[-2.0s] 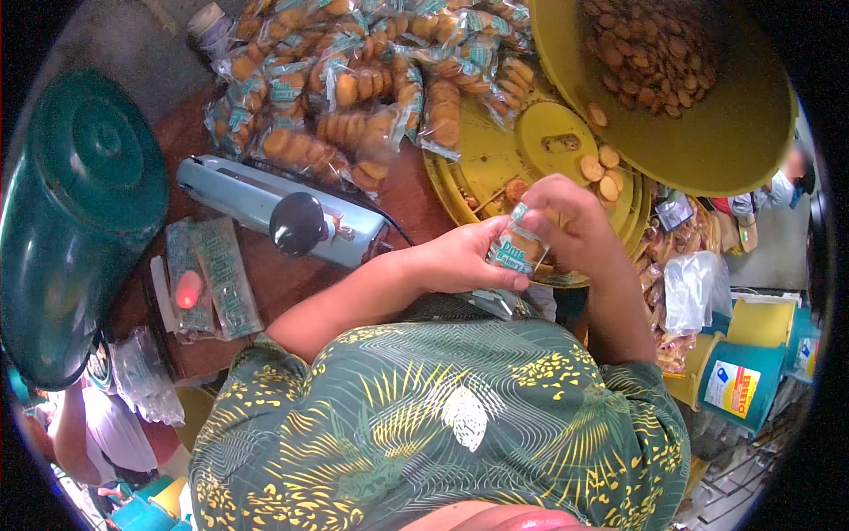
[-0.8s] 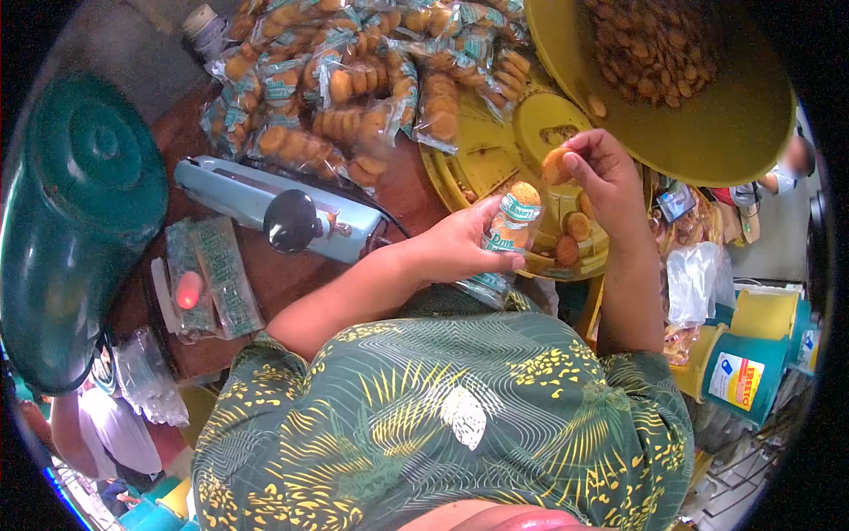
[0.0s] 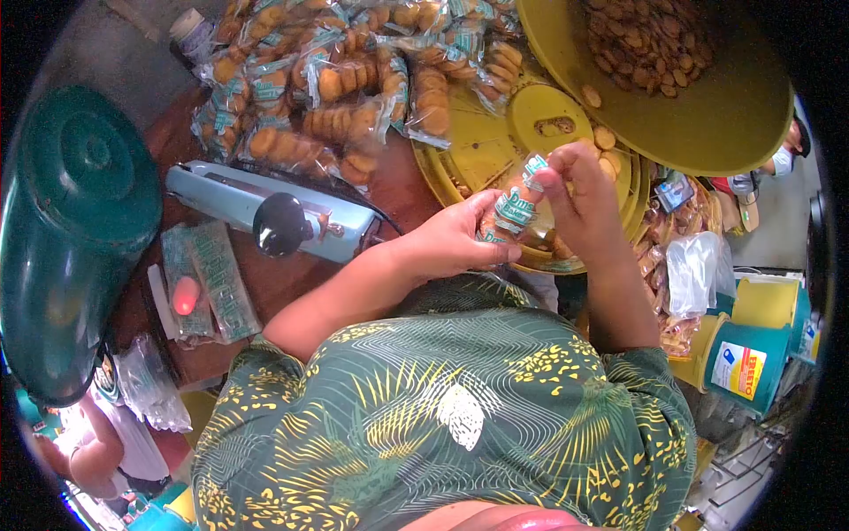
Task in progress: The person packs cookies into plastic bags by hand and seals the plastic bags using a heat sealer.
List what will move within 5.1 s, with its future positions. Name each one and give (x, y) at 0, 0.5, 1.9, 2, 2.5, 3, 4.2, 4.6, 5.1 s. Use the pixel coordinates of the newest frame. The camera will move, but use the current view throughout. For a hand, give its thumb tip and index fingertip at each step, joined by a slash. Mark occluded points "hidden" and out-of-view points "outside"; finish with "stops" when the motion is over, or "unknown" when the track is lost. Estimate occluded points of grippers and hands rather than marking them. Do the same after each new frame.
clear cookie bag with teal print: (512, 212) (518, 208) (378, 282) (342, 265) (262, 275) (262, 275) hidden hidden hidden
clear cookie bag with teal print: hidden hidden hidden hidden hidden hidden hidden (179, 249) (486, 294)
blue heat sealer with black knob: (271, 211) (271, 211) (271, 211) (271, 211) (246, 230) (251, 218) (269, 213) stops
round golden cookie: (604, 137) (581, 145) hidden hidden hidden hidden hidden hidden hidden
round brown cookie: hidden hidden hidden hidden hidden hidden (589, 202) (589, 202) (580, 186)
left hand: (519, 255)/(524, 206) (518, 258)/(522, 203) (293, 306)/(381, 253) (323, 291)/(340, 244) (249, 281)/(265, 246) (247, 249)/(258, 236) (218, 254)/(189, 253) (183, 237)/(173, 243) (513, 306)/(506, 248)
right hand: (538, 174)/(544, 170) (586, 147)/(591, 136) (403, 204)/(385, 109) (342, 224)/(313, 155) (272, 200)/(229, 173) (296, 204)/(268, 203) (614, 146)/(622, 141) (607, 161)/(618, 147) (580, 192)/(584, 171)

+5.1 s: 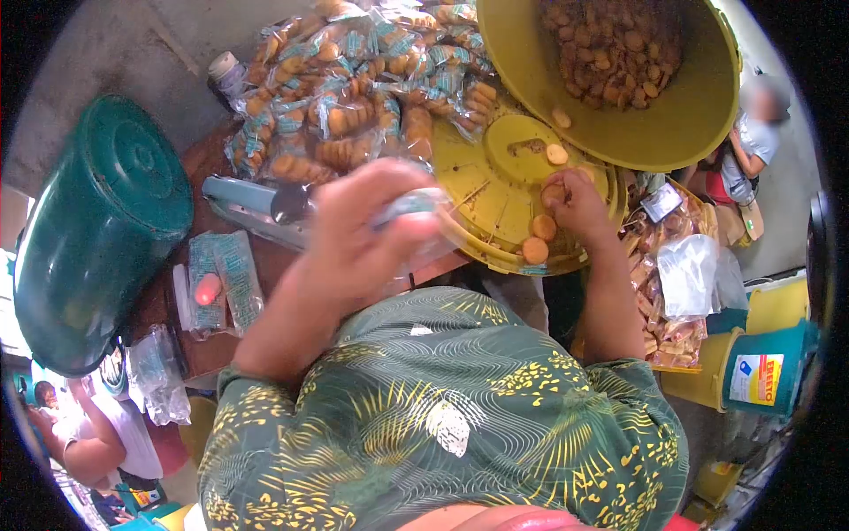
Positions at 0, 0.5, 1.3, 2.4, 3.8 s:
clear cookie bag with teal print: (414, 219) (463, 223) (475, 234) (469, 216) (470, 226)
round brown cookie: (553, 196) (533, 183) hidden hidden hidden
left hand: (432, 224)/(427, 190) (464, 211)/(463, 205) (473, 226)/(478, 202) (482, 238)/(490, 209) (479, 254)/(489, 199)
right hand: (552, 201)/(553, 181) (533, 195)/(537, 172) (509, 208)/(505, 193) (481, 180)/(485, 175) (572, 170)/(581, 155)

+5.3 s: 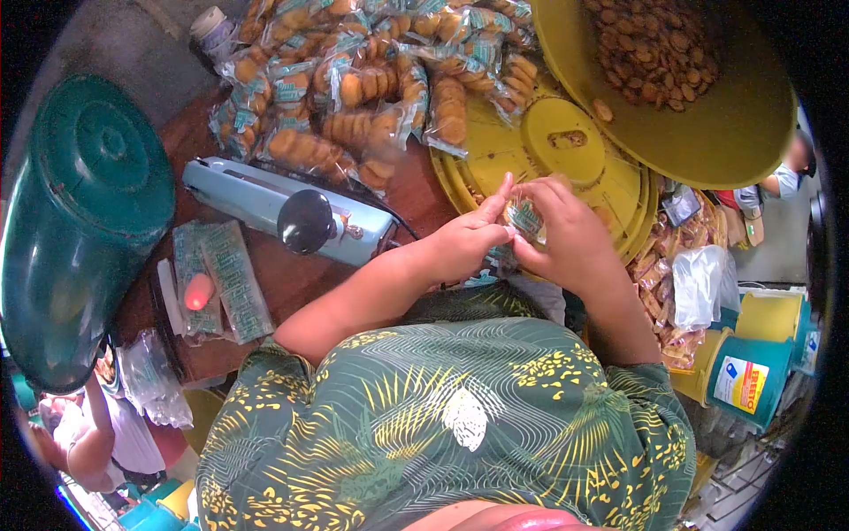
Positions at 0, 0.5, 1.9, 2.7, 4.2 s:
left hand: (507, 232)/(506, 181) (508, 220)/(513, 182) (501, 220)/(521, 206) (501, 215)/(525, 194) (529, 265)/(531, 211)
right hand: (518, 239)/(524, 194) (515, 231)/(525, 186) (510, 237)/(516, 191) (514, 231)/(524, 191) (546, 211)/(546, 196)

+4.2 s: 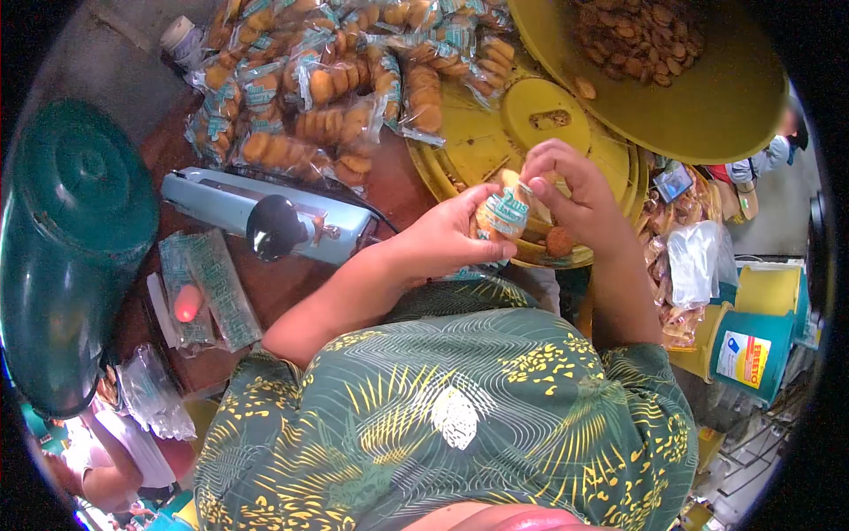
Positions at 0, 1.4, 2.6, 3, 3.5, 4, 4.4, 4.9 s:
clear cookie bag with teal print: (497, 223) (498, 229) (261, 269) (265, 269) (272, 279) (441, 299) hidden hidden
blue heat sealer with black knob: (265, 216) (265, 216) (257, 207) (262, 205) (248, 210) (268, 214) stops
left hand: (514, 254)/(514, 196) (516, 258)/(514, 201) (258, 271)/(272, 239) (258, 271)/(272, 241) (268, 289)/(264, 250) (302, 319)/(281, 280) (205, 273)/(185, 277) (124, 259)/(132, 247)
right hand: (529, 196)/(528, 180) (529, 189)/(540, 177) (290, 204)/(251, 185) (288, 215)/(258, 200) (269, 254)/(240, 239) (443, 235)/(454, 215) (603, 196)/(605, 176) (588, 208)/(594, 184)

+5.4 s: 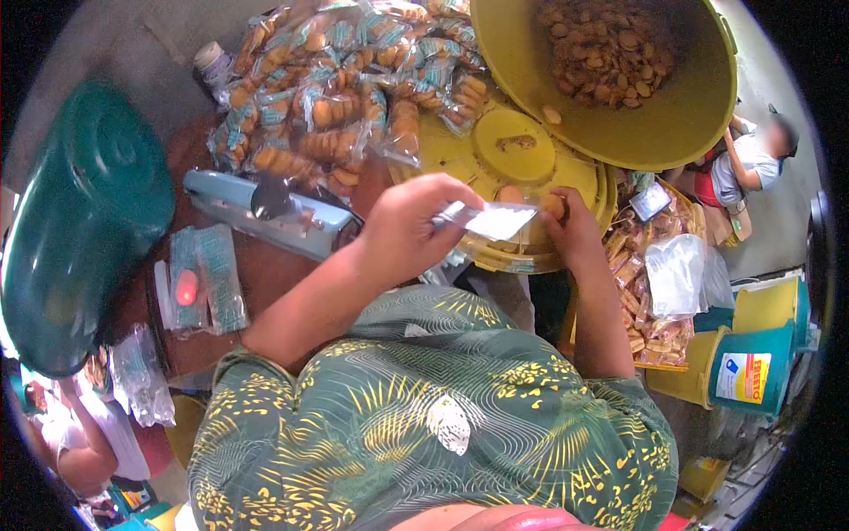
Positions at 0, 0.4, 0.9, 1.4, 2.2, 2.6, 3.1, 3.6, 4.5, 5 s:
clear cookie bag with teal print: (484, 220) (471, 209) (472, 221) (478, 224) (458, 238) (463, 216) (465, 217) (457, 214) (469, 212) (469, 215)
round golden cookie: (550, 115) (550, 115) (550, 115) (550, 115) (550, 115) (550, 115) (516, 121) hidden hidden hidden
pair of brown cookies: (548, 206) (515, 193) (509, 189) hidden hidden hidden hidden hidden hidden hidden
handful of cookies: hidden hidden hidden hidden hidden hidden hidden hidden (571, 79) (514, 169)
left hand: (465, 216)/(473, 204) (465, 206)/(468, 200) (463, 206)/(470, 185) (464, 214)/(470, 195) (475, 235)/(478, 205) (473, 240)/(485, 216) (472, 237)/(483, 207) (470, 231)/(479, 205) (474, 241)/(483, 208) (475, 241)/(483, 211)
right hand: (548, 211)/(553, 195) (515, 199)/(517, 179) (509, 200)/(508, 177) (504, 221)/(503, 199) (477, 207)/(480, 199) (480, 174)/(486, 168) (518, 125)/(513, 118) (462, 192)/(467, 180) (547, 69)/(564, 54) (546, 156)/(557, 138)

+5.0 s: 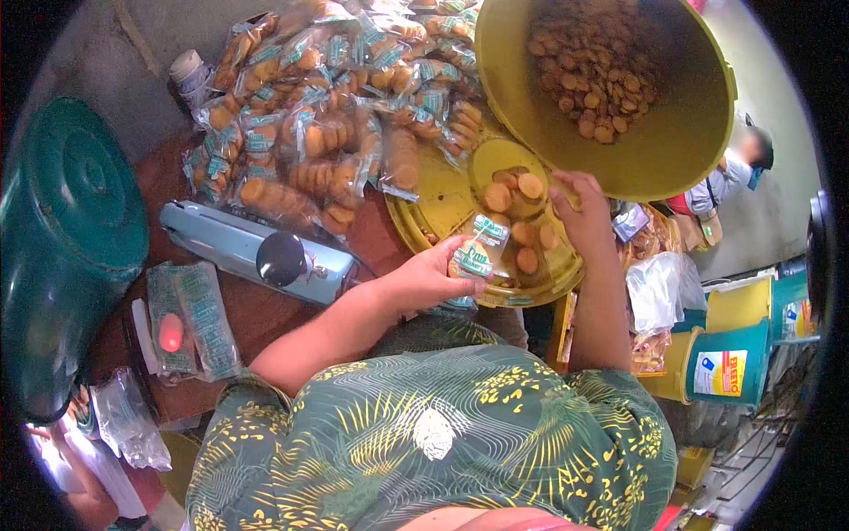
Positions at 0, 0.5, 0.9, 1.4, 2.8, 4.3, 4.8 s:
clear cookie bag with teal print: (476, 259) (481, 276) (481, 278) (479, 279) (303, 329) (302, 422) hidden
round golden cookie: (527, 260) (535, 246) (497, 264) hidden hidden hidden hidden
round golden cookie: hidden (562, 208) (562, 208) (526, 221) hidden hidden hidden
left hand: (484, 287)/(488, 252) (482, 306)/(492, 264) (481, 315)/(494, 271) (484, 315)/(497, 266) (309, 334)/(299, 292) (316, 430)/(316, 375) (170, 280)/(146, 284)
right hand: (547, 194)/(557, 175) (539, 244)/(541, 235) (511, 239)/(513, 226) (538, 216)/(537, 210) (306, 284)/(284, 243) (343, 294)/(317, 273) (514, 287)/(510, 263)

